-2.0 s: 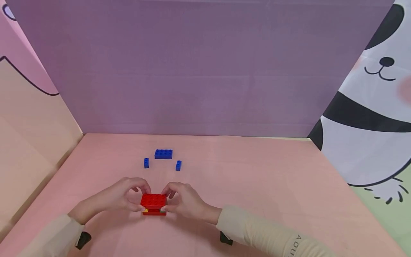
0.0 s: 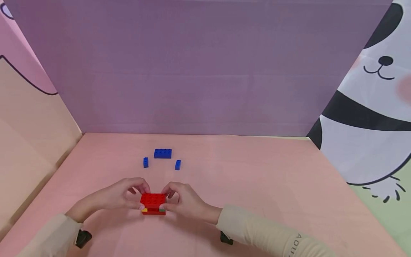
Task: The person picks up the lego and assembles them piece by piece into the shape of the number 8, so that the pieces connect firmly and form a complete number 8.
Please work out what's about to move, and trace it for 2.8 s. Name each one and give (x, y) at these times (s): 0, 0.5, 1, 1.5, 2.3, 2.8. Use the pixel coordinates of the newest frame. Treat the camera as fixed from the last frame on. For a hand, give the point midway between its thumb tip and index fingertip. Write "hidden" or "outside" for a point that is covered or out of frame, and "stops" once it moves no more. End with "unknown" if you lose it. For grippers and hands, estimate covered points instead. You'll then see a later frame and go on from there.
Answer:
left hand: (158, 197) (155, 192) (154, 170) (155, 154) (155, 157) (155, 160)

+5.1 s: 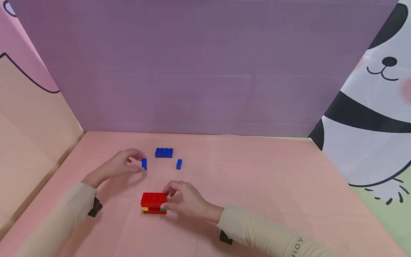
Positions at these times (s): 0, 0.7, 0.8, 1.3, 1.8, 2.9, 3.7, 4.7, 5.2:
small blue lego brick: (145, 164) (143, 177) (144, 180) (143, 189) (143, 193) stops
left hand: (155, 163) (154, 176) (154, 179) (154, 186) (154, 191) stops

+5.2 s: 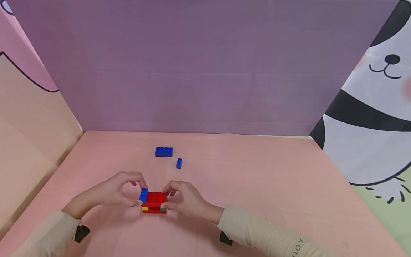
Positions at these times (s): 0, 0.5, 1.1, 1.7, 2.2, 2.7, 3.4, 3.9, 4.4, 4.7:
right hand: (171, 197) (171, 197) (171, 196) (171, 197) (171, 196) (171, 196) (174, 192) (183, 175) (191, 164) (192, 161)

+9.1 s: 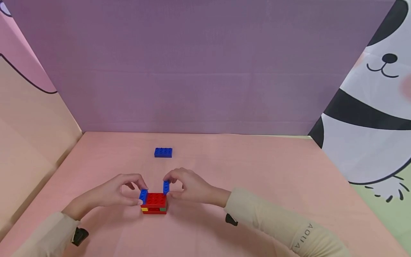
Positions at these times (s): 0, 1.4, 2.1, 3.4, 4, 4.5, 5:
small blue lego brick: (166, 187) (162, 196) stops
right hand: (176, 185) (171, 193) stops

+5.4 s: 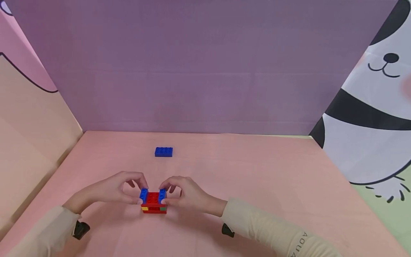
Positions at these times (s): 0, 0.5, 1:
left hand: (154, 192) (154, 189) (158, 169)

